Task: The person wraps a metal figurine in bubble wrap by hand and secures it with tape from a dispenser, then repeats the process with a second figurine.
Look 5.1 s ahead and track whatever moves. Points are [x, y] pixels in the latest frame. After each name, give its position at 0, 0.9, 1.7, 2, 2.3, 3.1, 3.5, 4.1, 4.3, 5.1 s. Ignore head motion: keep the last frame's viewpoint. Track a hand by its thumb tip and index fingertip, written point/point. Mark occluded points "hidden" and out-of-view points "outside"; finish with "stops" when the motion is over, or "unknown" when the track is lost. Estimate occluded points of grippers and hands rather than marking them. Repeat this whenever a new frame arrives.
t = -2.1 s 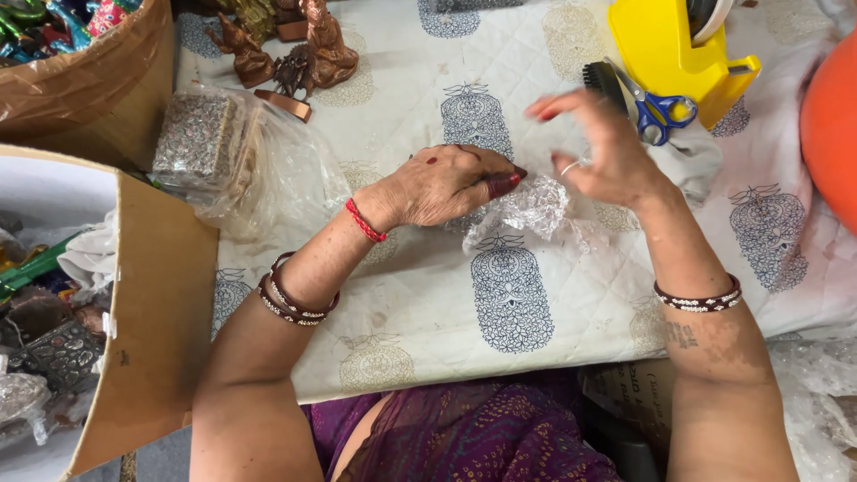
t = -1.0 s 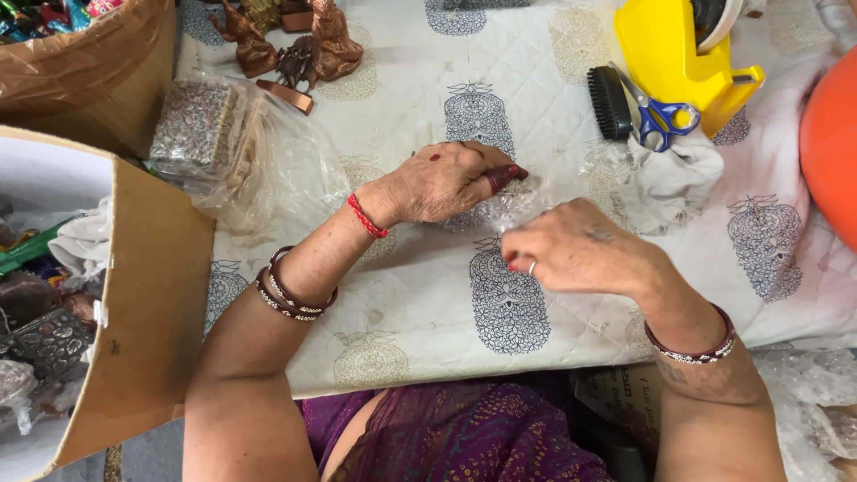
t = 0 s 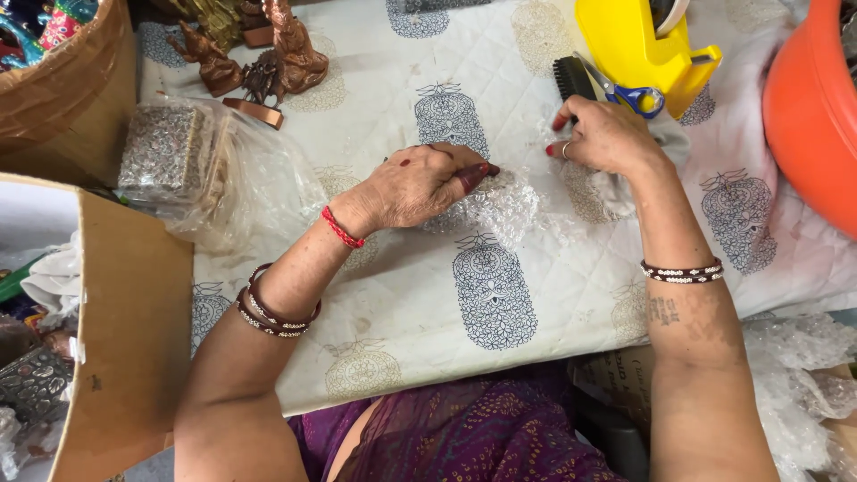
silver metal figurine: [461, 205] [457, 207] [458, 207] [461, 205] [461, 204] [467, 190] [413, 138] [405, 139] [408, 140] [474, 200]
clear bubble wrap sheet: [498, 210] [498, 203] [501, 203] [499, 207] [499, 207] [497, 200] [441, 153] [429, 156] [433, 156] [493, 212]
left hand: [471, 178]/[480, 175] [473, 178]/[482, 169] [482, 179]/[470, 169] [482, 177]/[472, 168] [482, 176]/[471, 165] [484, 204]/[470, 170] [397, 110]/[392, 116] [390, 100]/[381, 106] [396, 102]/[388, 109] [471, 202]/[480, 184]
right hand: [552, 154]/[558, 131] [516, 161]/[518, 163] [528, 176]/[525, 171] [536, 223]/[539, 178] [543, 212]/[552, 198] [534, 139]/[545, 100] [530, 115]/[529, 88] [485, 178]/[487, 157] [510, 160]/[500, 143] [502, 159]/[488, 148]

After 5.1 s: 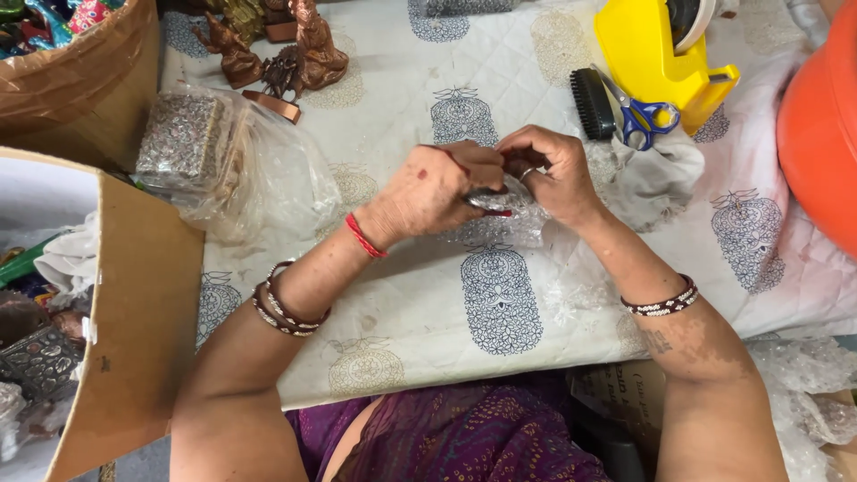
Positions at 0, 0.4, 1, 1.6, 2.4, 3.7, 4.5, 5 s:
silver metal figurine: [485, 204] [489, 203] [489, 201] [475, 181] [467, 178] [487, 178] [432, 191] [432, 189]
clear bubble wrap sheet: [503, 217] [503, 215] [497, 217] [493, 194] [477, 187] [485, 191] [452, 193] [450, 194]
left hand: [482, 206]/[492, 188] [484, 210]/[507, 153] [483, 210]/[504, 135] [495, 174]/[485, 149] [464, 161]/[471, 138] [493, 189]/[486, 119] [419, 169]/[447, 137] [414, 152]/[435, 144]
right hand: [514, 165]/[501, 153] [505, 173]/[512, 133] [515, 171]/[524, 135] [537, 137]/[528, 121] [512, 149]/[520, 141] [502, 176]/[484, 158] [474, 187]/[469, 186] [468, 198]/[463, 197]

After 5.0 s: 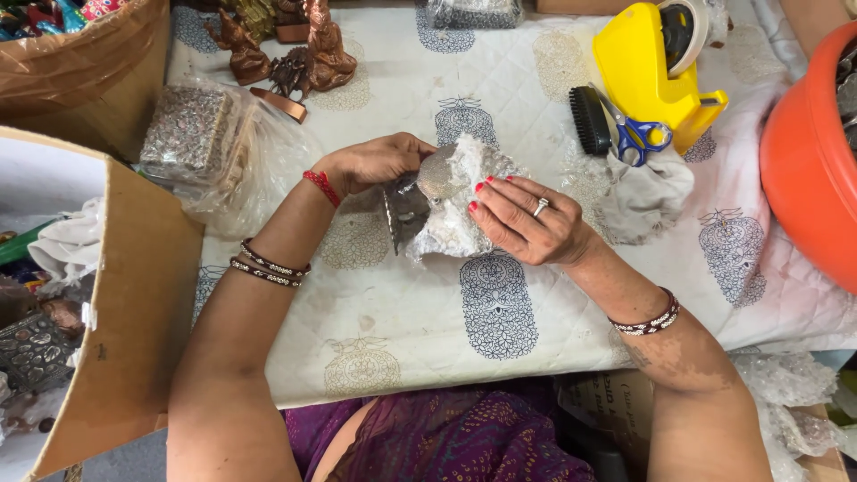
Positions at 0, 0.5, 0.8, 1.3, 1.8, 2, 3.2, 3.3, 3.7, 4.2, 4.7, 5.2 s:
left hand: [422, 161]/[442, 154] [422, 141]/[430, 143] [410, 194]/[449, 143] [434, 141]/[431, 145] [404, 114]/[406, 102] [415, 138]/[436, 128] [425, 127]/[424, 117] [418, 173]/[423, 145] [424, 155]/[435, 141] [355, 61]/[366, 65] [441, 139]/[453, 143] [441, 132]/[435, 138]

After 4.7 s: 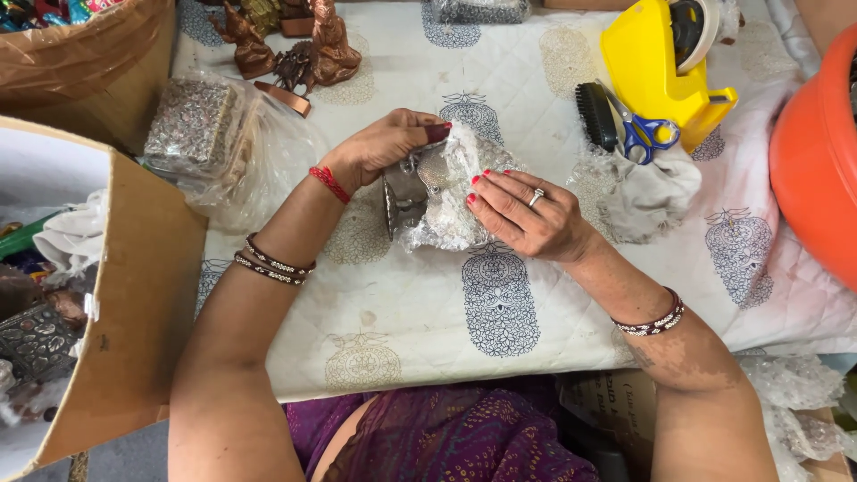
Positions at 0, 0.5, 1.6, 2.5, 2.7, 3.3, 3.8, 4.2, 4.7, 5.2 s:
silver metal figurine: [437, 191] [435, 193] [438, 192] [469, 189] [473, 177] [479, 187] [479, 190] [484, 187] [492, 177] [496, 180]
clear bubble wrap sheet: [453, 193] [453, 193] [454, 199] [471, 192] [479, 180] [485, 178] [482, 181] [489, 178] [498, 175] [500, 178]
left hand: [443, 134]/[455, 138] [444, 127]/[437, 133] [436, 145]/[457, 132] [466, 149]/[482, 134] [485, 184]/[487, 127] [474, 217]/[481, 153] [478, 216]/[476, 163] [478, 217]/[476, 166] stops
right hand: [478, 202]/[471, 201] [477, 202]/[470, 201] [476, 201]/[471, 198] [499, 174]/[497, 170] [510, 174]/[507, 176] [513, 170]/[502, 168] [516, 174]/[497, 166] [500, 205]/[494, 165] [545, 138]/[560, 113] [580, 130]/[599, 100]

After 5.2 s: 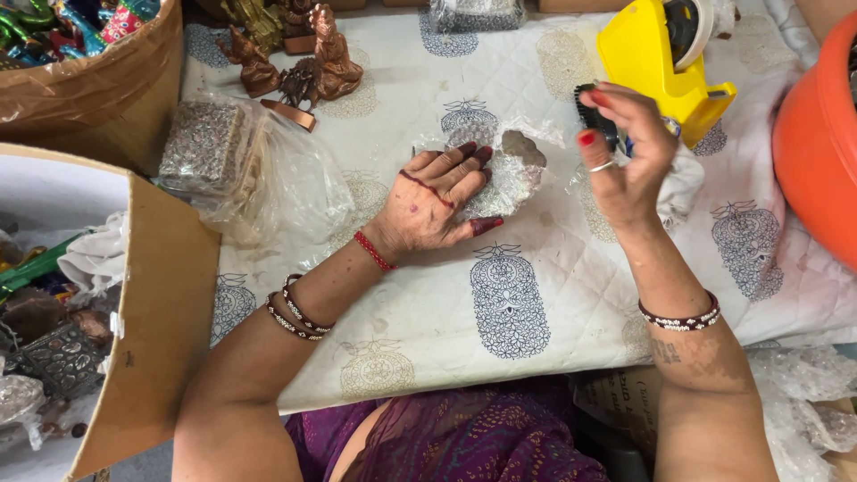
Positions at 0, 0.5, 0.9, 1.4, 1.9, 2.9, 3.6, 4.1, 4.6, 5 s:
silver metal figurine: [498, 181] [501, 187] [488, 194] [488, 196] [496, 189] [487, 180] [485, 179] [482, 174] [492, 177] [492, 178]
left hand: [482, 222]/[479, 173] [499, 231]/[489, 183] [494, 231]/[486, 181] [486, 230]/[496, 168] [496, 232]/[505, 184] [484, 229]/[500, 180] [476, 225]/[492, 174] [478, 224]/[495, 177] [488, 224]/[496, 180] [492, 226]/[495, 180]
right hand: [578, 127]/[596, 97] [550, 136]/[550, 134] [508, 183]/[509, 180] [514, 186]/[509, 183] [538, 175]/[512, 145] [533, 160]/[530, 136] [533, 188]/[527, 171] [516, 201]/[521, 183] [813, 65]/[794, 65] [712, 87]/[717, 86]

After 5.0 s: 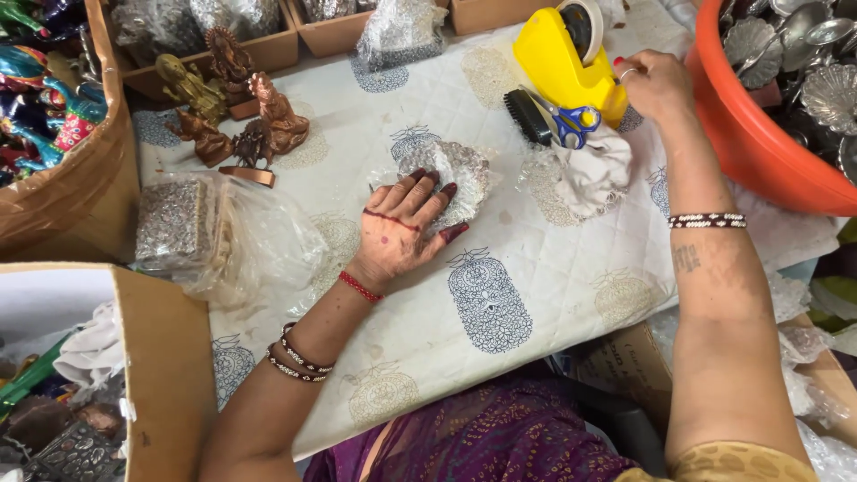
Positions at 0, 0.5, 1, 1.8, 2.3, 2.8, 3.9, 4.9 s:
strip of clear tape: hidden [612, 72] [612, 70] [626, 96] [622, 122] [483, 195] hidden hidden
left hand: [458, 228]/[450, 186] [459, 229]/[451, 189] [455, 233]/[455, 192] [458, 228]/[451, 190] [458, 232]/[456, 192] [458, 233]/[456, 192] [456, 227]/[451, 186] [440, 209]/[436, 184]
right hand: [621, 66]/[624, 64] [620, 63]/[618, 64] [629, 66]/[626, 67] [629, 99]/[629, 100] [630, 103]/[629, 103] [487, 183]/[493, 188] [485, 195]/[495, 162] [474, 209]/[466, 172]

